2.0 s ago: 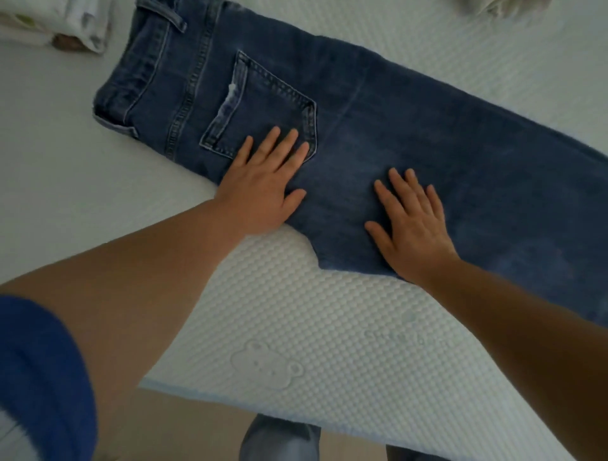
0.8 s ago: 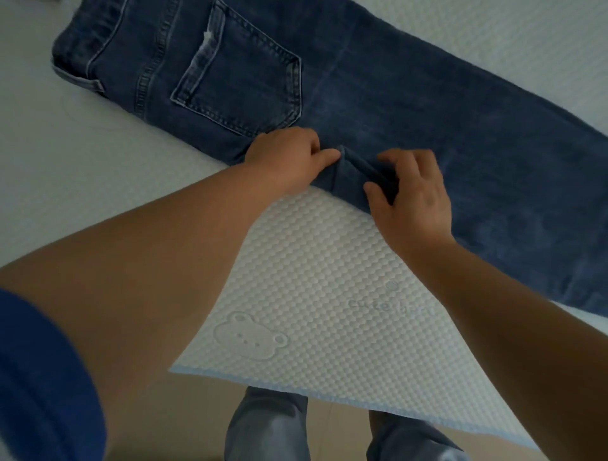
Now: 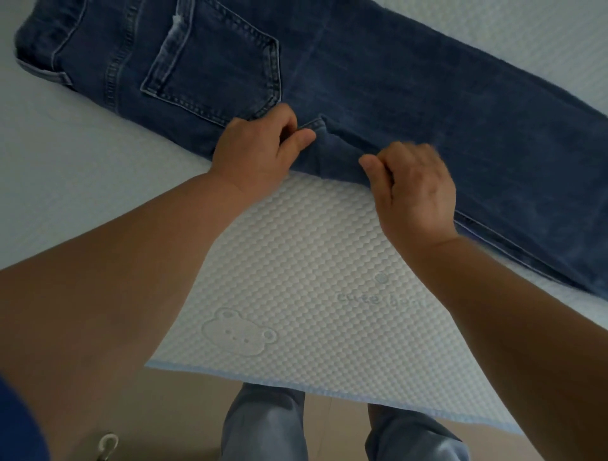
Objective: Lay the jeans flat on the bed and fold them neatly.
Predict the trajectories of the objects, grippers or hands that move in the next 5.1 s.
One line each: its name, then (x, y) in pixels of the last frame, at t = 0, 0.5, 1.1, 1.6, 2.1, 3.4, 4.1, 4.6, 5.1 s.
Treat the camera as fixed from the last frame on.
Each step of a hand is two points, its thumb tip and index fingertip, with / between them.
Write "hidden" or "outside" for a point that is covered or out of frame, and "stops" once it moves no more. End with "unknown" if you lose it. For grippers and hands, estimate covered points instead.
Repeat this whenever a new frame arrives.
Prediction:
blue denim jeans: (394, 100) (393, 102) (375, 111) (349, 88) (437, 145) (479, 166) (501, 171) (532, 172) (457, 130)
left hand: (314, 131)/(291, 133) (314, 137)/(292, 150) (288, 136)/(274, 134) (131, 44)/(145, 52) (307, 171)/(327, 134) (384, 161)/(366, 162) (430, 228)/(428, 205) (443, 211)/(432, 208) (475, 181)/(455, 122)
right hand: (368, 151)/(380, 174) (365, 157)/(389, 169) (306, 199)/(321, 146) (278, 191)/(302, 134) (284, 204)/(293, 157) (420, 258)/(417, 237) outside outside (506, 244)/(521, 223)

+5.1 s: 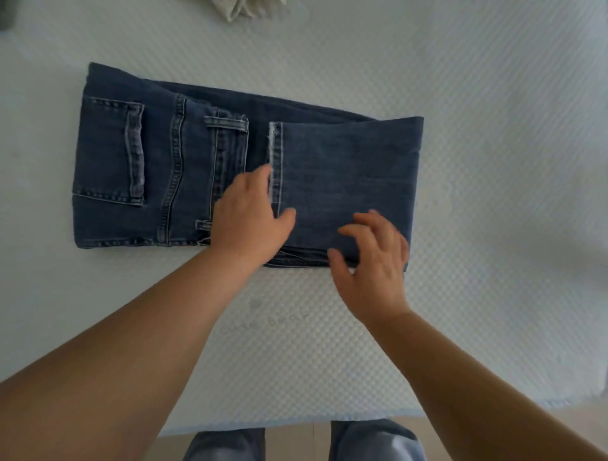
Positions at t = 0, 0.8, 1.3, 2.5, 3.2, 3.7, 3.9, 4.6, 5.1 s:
blue denim jeans: (257, 166) (149, 147) (156, 146) outside outside outside outside outside outside
left hand: (292, 203)/(263, 158) (127, 155)/(165, 177) (95, 170)/(90, 177) outside outside outside outside outside outside
right hand: (328, 250)/(339, 228) (168, 152)/(170, 151) (133, 256)/(160, 200) (30, 454)/(73, 398) outside outside outside outside (7, 197)/(51, 186)

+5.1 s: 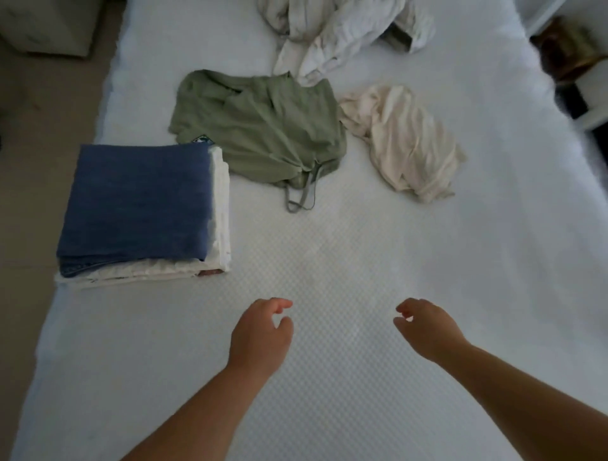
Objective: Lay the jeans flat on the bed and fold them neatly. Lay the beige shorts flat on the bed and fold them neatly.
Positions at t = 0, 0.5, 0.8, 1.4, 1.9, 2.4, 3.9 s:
beige shorts: (404, 141) (404, 141) (402, 138) (425, 247) outside outside outside
left hand: (288, 313)/(292, 296) (366, 272)/(357, 248) (365, 273)/(357, 249) (471, 408)/(456, 342) unknown
right hand: (394, 314)/(395, 306) (424, 202)/(439, 168) (417, 201)/(420, 186) (440, 365)/(446, 355) outside outside unknown

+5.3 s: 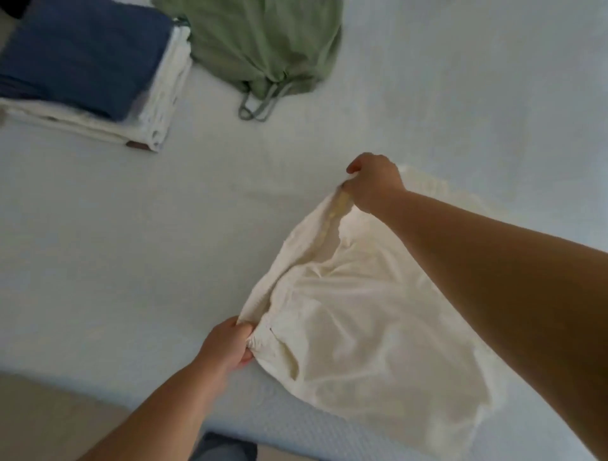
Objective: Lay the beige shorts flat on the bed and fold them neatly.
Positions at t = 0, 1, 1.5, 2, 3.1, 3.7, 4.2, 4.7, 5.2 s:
beige shorts: (375, 318) (269, 233) (281, 235) (309, 274) (302, 312) (299, 308) (302, 293) (303, 268) (330, 245)
left hand: (250, 329)/(260, 328) (177, 287)/(163, 298) (155, 292)/(137, 291) (221, 342)/(223, 346) (225, 369)/(224, 372) (214, 387)/(201, 377) (207, 364)/(206, 355) (220, 322)/(209, 309) (251, 250)/(241, 244)
right hand: (347, 183)/(343, 168) (212, 210)/(219, 207) (233, 268)/(247, 252) (360, 420)/(385, 413) (350, 452)/(362, 443) outside outside/(386, 457) (445, 354)/(443, 350) (460, 267)/(461, 265)

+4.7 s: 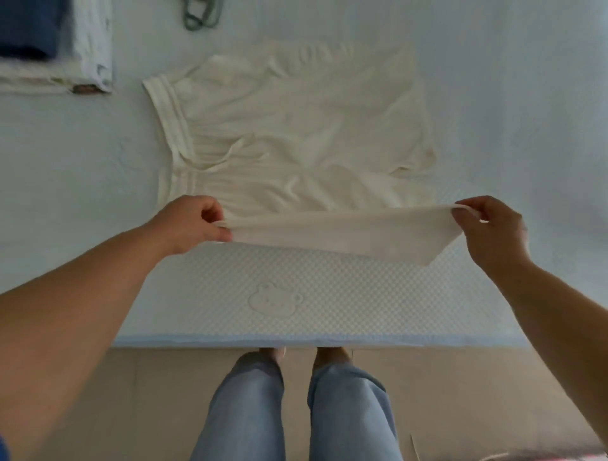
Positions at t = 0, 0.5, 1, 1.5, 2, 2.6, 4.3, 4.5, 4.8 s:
beige shorts: (299, 162) (321, 134) (309, 127) (314, 122) (329, 149) (363, 103) (324, 113) (322, 118) (323, 124)
left hand: (234, 239)/(220, 227) (242, 160)/(231, 155) (223, 64)/(218, 66) (339, 52)/(335, 31) (383, 115)/(373, 107) (424, 40)/(424, 43) (227, 93)/(208, 81) (225, 101)/(205, 91) (223, 92)/(212, 84)
right hand: (455, 207)/(453, 204) (456, 126)/(458, 122) (402, 58)/(401, 49) (384, 130)/(379, 133) (378, 163)/(374, 164) (424, 63)/(421, 54) (479, 31)/(469, 43) (485, 43)/(480, 44) unknown

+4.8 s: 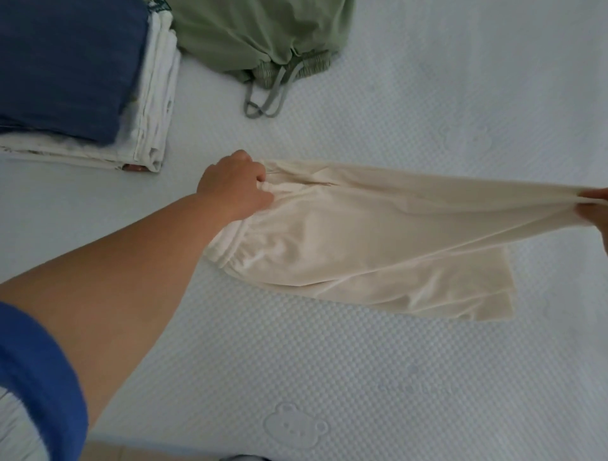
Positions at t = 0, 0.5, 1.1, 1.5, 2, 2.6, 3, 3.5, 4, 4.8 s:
beige shorts: (380, 238) (385, 233) (432, 204) outside hidden outside (434, 446) (404, 313) (400, 279) (399, 276)
left hand: (274, 192)/(264, 180) (281, 168)/(283, 169) (252, 123)/(241, 120) unknown

